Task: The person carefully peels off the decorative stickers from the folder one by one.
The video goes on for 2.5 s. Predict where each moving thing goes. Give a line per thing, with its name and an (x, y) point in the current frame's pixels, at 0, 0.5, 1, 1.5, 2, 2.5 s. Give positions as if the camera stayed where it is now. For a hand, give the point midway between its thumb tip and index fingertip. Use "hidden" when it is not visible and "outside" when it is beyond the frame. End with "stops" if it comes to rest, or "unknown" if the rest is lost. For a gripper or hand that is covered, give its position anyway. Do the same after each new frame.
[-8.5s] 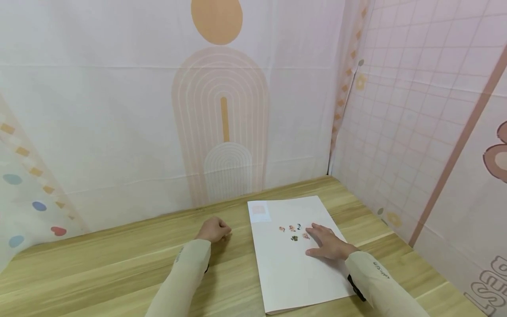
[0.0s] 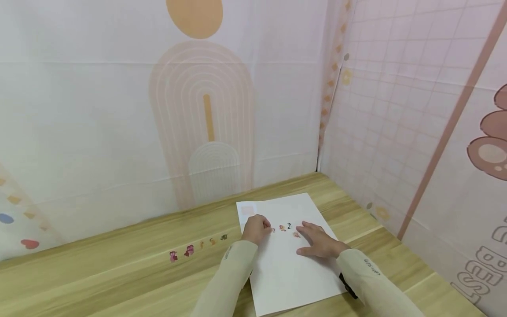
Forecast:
small peach cartoon sticker: hidden (273, 230) (273, 231) (272, 229) (272, 228) (258, 224)

